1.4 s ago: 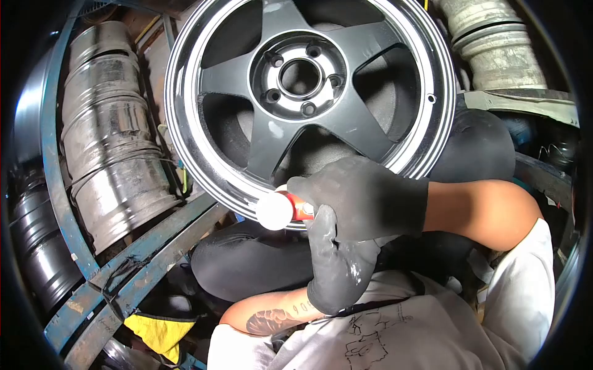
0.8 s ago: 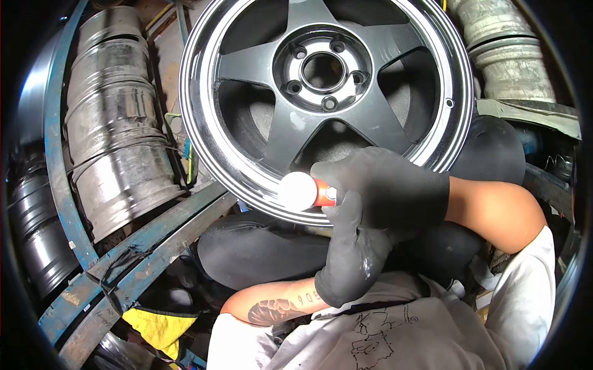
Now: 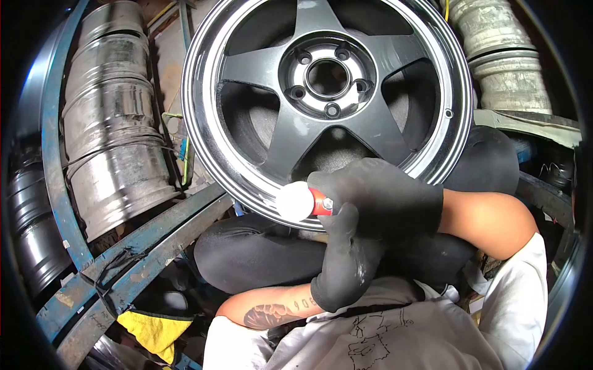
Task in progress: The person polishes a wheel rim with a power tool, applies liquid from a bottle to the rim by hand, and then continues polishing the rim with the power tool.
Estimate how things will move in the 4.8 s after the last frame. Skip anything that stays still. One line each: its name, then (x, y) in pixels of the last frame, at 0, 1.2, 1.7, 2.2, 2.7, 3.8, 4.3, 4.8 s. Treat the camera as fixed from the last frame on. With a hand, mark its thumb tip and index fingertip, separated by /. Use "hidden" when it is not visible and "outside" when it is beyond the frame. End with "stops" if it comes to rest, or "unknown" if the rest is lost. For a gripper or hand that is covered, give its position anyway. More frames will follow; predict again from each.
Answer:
red pneumatic polisher: (322, 203) (332, 204) (327, 202) (330, 210) (329, 210) (346, 193) (346, 178) (328, 177)
left hand: (346, 203)/(382, 181) (348, 201)/(412, 204) (342, 200)/(393, 194) (344, 208)/(383, 193) (347, 210)/(379, 193) (378, 211)/(397, 205) (366, 193)/(371, 172) (346, 183)/(365, 169)
right hand: (336, 219)/(327, 199) (341, 227)/(325, 199) (331, 219)/(325, 201) (344, 225)/(336, 204) (343, 230)/(334, 204) (341, 220)/(339, 191) (346, 201)/(344, 178) (316, 200)/(324, 173)

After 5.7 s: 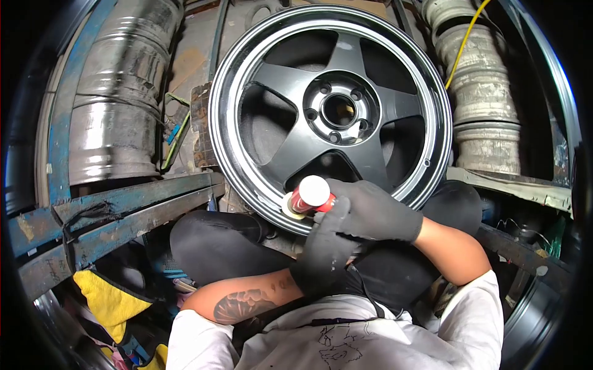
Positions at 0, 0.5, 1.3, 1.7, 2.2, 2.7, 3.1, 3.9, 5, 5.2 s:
red pneumatic polisher: (327, 202) (322, 214) (318, 201) (311, 200) (304, 205) (305, 203) (319, 196) (306, 197) (297, 203) (294, 199)
left hand: (351, 215)/(369, 208) (368, 246)/(364, 230) (330, 201)/(352, 201) (326, 201)/(347, 197) (314, 199)/(347, 201) (327, 214)/(344, 203) (335, 201)/(361, 210) (319, 196)/(346, 198) (320, 208)/(337, 195) (308, 199)/(328, 192)
right hand: (322, 222)/(315, 194) (331, 230)/(326, 206) (316, 216)/(308, 194) (314, 215)/(305, 194) (313, 216)/(290, 184) (315, 215)/(296, 186) (311, 213)/(303, 187) (305, 205)/(296, 186) (298, 217)/(288, 191) (301, 205)/(287, 181)

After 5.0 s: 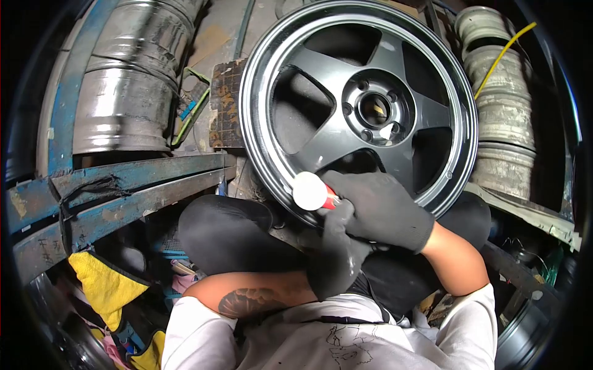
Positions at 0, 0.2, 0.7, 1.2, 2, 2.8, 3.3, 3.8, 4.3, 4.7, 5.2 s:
red pneumatic polisher: (330, 199) (325, 194) (340, 190) (333, 189) (345, 177) (463, 130) (451, 131) (441, 133) (419, 137) (342, 170) (319, 178)
left hand: (354, 208)/(367, 196) (341, 197)/(358, 192) (357, 193)/(371, 194) (364, 214)/(372, 208) (364, 185)/(379, 173) (423, 196)/(425, 179) (419, 199)/(415, 191) (413, 204)/(407, 198) (398, 205)/(382, 179) (365, 193)/(377, 177) (339, 192)/(361, 174)
right hand: (331, 215)/(323, 186) (333, 202)/(320, 175) (327, 206)/(318, 170) (325, 205)/(318, 173) (347, 189)/(339, 162) (471, 127)/(445, 120) (462, 129)/(434, 125) (453, 131)/(424, 121) (415, 136)/(399, 120) (332, 190)/(321, 162) (315, 195)/(313, 167)

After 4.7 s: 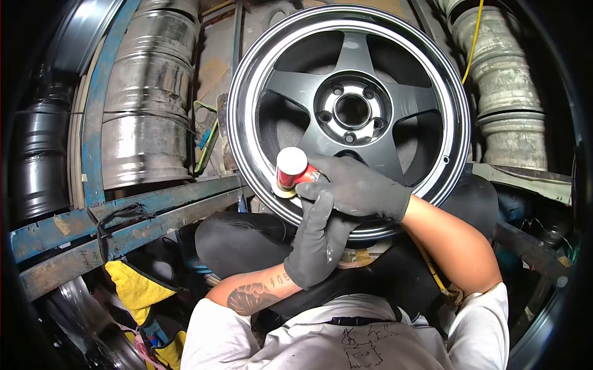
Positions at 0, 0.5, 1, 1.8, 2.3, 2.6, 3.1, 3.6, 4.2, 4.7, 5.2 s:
red pneumatic polisher: (309, 176) (293, 186) (285, 190) (293, 173) (290, 199) (293, 204) (287, 192) (360, 210) (316, 182) (326, 182) (364, 193)
left hand: (327, 194)/(350, 176) (304, 196)/(331, 176) (296, 189)/(327, 174) (300, 179)/(335, 171) (310, 193)/(352, 192) (330, 227)/(365, 234) (320, 201)/(359, 209) (371, 219)/(395, 235) (312, 190)/(351, 191) (343, 220)/(336, 199) (389, 233)/(402, 223)
right hand: (301, 195)/(295, 172) (292, 202)/(292, 177) (289, 204)/(288, 177) (282, 185)/(287, 177) (302, 208)/(295, 187) (307, 213)/(301, 198) (297, 198)/(293, 186) (360, 236)/(344, 205) (308, 196)/(309, 193) (317, 189)/(315, 202) (367, 215)/(357, 207)

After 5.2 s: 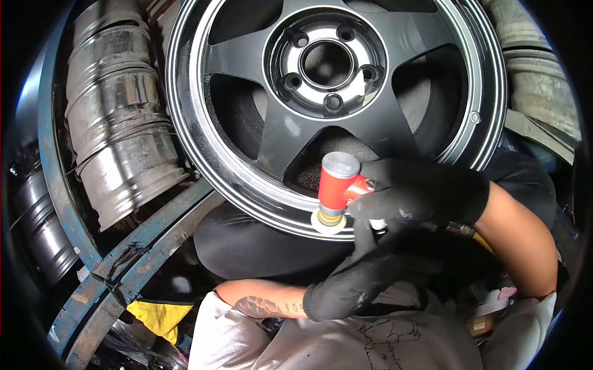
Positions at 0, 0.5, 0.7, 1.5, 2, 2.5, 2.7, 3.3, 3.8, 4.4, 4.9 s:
red pneumatic polisher: (360, 189) (331, 188) (306, 184) (357, 188) (322, 185) (278, 172) (290, 188) (256, 209) (258, 189) (360, 215) (285, 220)
left hand: (395, 256)/(418, 222) (364, 256)/(399, 227) (343, 246)/(376, 224) (396, 241)/(416, 222) (369, 251)/(395, 238) (304, 225)/(329, 209) (330, 242)/(360, 231) (265, 228)/(303, 198) (277, 216)/(311, 205) (375, 257)/(413, 244) (298, 232)/(335, 203)
right hand: (367, 222)/(356, 204) (325, 210)/(335, 199) (295, 207)/(298, 199) (350, 209)/(360, 202) (308, 206)/(324, 209) (262, 188)/(269, 191) (277, 214)/(273, 195) (267, 219)/(246, 189) (249, 206)/(260, 177) (359, 237)/(343, 200) (304, 246)/(295, 212)

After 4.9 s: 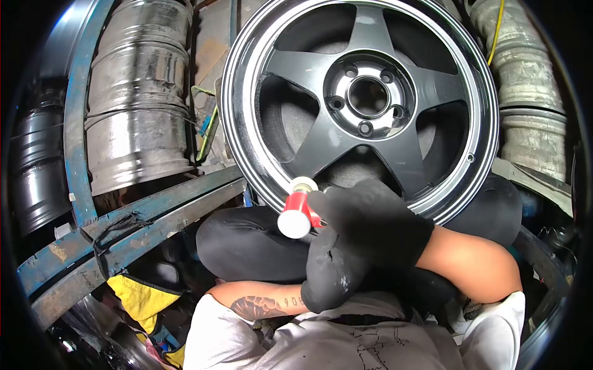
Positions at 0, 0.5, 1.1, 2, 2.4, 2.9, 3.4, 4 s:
red pneumatic polisher: (314, 215) (341, 187) (338, 175) (303, 312) (313, 326) (317, 331) (317, 333) (315, 339)
black polish bottle with red cap: hidden hidden hidden (197, 256) (197, 256) (194, 263) (190, 272) (207, 89)
left hand: (324, 228)/(356, 209) (345, 226)/(370, 215) (337, 223)/(350, 202) (267, 357)/(315, 341) (233, 232)/(235, 230) (275, 253)/(269, 253) (201, 277)/(207, 243) (128, 114)/(200, 42)
right hand: (329, 240)/(327, 207) (323, 204)/(329, 196) (306, 191)/(308, 188) (333, 259)/(334, 242) (329, 318)/(332, 298) (326, 327)/(322, 309) (323, 323)/(327, 304) (324, 188)/(324, 118)

